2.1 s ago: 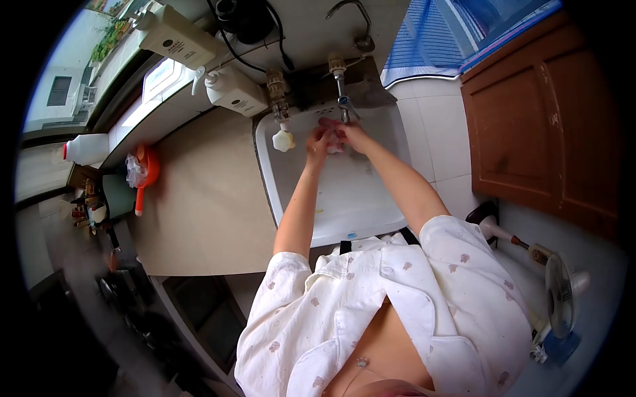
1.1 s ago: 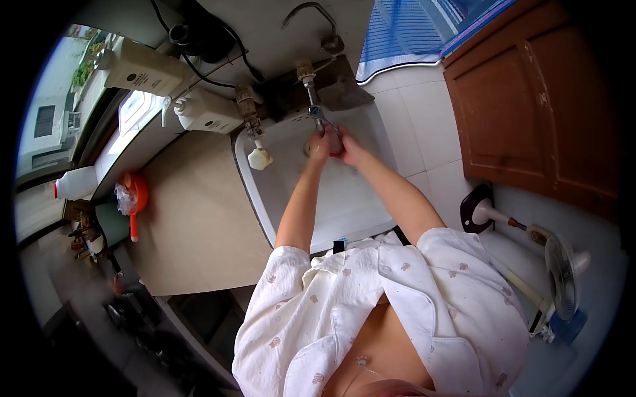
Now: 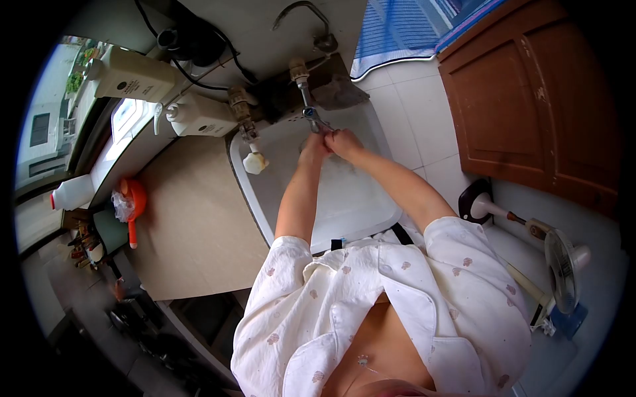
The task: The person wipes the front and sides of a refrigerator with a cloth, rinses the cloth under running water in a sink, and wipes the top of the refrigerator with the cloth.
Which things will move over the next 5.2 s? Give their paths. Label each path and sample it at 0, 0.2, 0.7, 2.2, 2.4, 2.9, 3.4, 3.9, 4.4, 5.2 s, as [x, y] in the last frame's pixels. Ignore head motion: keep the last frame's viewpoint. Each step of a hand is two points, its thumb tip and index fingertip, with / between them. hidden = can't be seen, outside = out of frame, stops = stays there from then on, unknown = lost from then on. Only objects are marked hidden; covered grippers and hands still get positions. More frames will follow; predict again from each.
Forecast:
white cloth with pink edging: [326, 139] [332, 141] [327, 144] [327, 143] [324, 144] [335, 152] [330, 155] [330, 160] [331, 138] [315, 150]
left hand: [320, 119]/[326, 126] [319, 120]/[327, 125] [313, 139]/[303, 132] [315, 130]/[305, 127] [314, 127]/[317, 124] [337, 144]/[329, 135] [336, 146]/[334, 150] [320, 147]/[324, 155] [313, 122]/[319, 124] [298, 140]/[310, 140]
right hand: [322, 134]/[328, 139] [331, 129]/[331, 139] [326, 134]/[326, 127] [326, 128]/[320, 130] [321, 126]/[314, 132] [341, 135]/[326, 149] [343, 139]/[327, 155] [332, 155]/[332, 164] [338, 142]/[336, 136] [332, 146]/[318, 135]

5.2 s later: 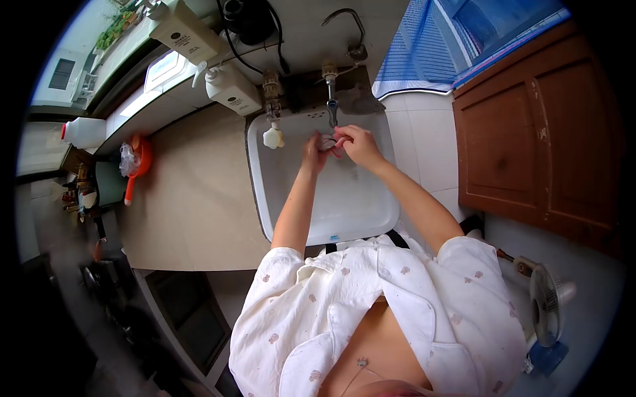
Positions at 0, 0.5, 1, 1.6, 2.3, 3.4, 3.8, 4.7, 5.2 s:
white cloth with pink edging: [329, 144] [346, 162] [341, 181] [335, 179] [336, 175] [336, 183] [352, 186] [402, 364] outside
left hand: [315, 132]/[326, 135] [343, 172]/[341, 152] [335, 183]/[332, 176] [334, 183]/[333, 179] [326, 173]/[326, 164] [345, 195]/[340, 184] [317, 213]/[315, 183] [409, 366]/[411, 364] outside
right hand: [347, 138]/[336, 126] [342, 177]/[344, 174] [344, 193]/[348, 191] [336, 179]/[341, 177] [340, 181]/[336, 166] [335, 178]/[338, 175] [351, 194]/[362, 183] [408, 370]/[411, 358] outside

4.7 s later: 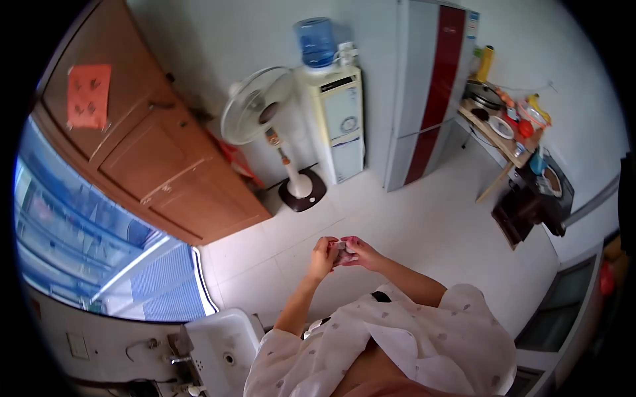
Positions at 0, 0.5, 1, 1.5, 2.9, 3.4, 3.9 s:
white cloth with pink edging: [342, 252] [415, 204] [439, 138] [441, 65] outside outside outside
left hand: [335, 246]/[334, 244] [423, 198]/[419, 192] [431, 124]/[432, 121] [441, 63]/[444, 60] outside outside outside
right hand: [347, 240]/[340, 241] [428, 221]/[431, 203] [444, 127]/[440, 124] [439, 73]/[439, 67] [411, 2]/outside [410, 6]/outside [411, 7]/[414, 2]

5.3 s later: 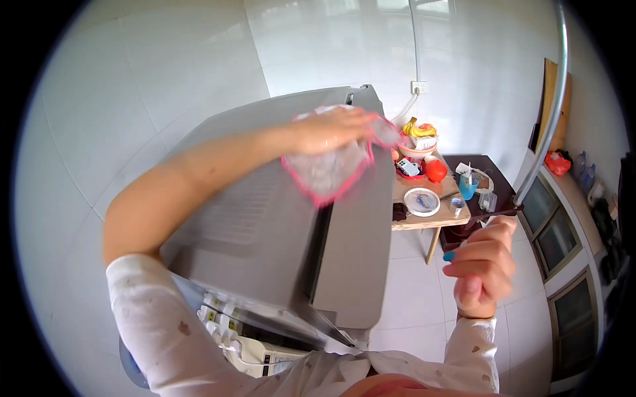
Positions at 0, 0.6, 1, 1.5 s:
white cloth with pink edging: [331, 156] [298, 260] [214, 179] [184, 206]
left hand: [355, 142]/[377, 132] [314, 327]/[360, 263] [230, 180]/[249, 155] [201, 207]/[207, 171]
right hand: [459, 271]/[452, 269] [414, 272]/[420, 250] [362, 339]/[382, 322] [356, 334]/[380, 316]

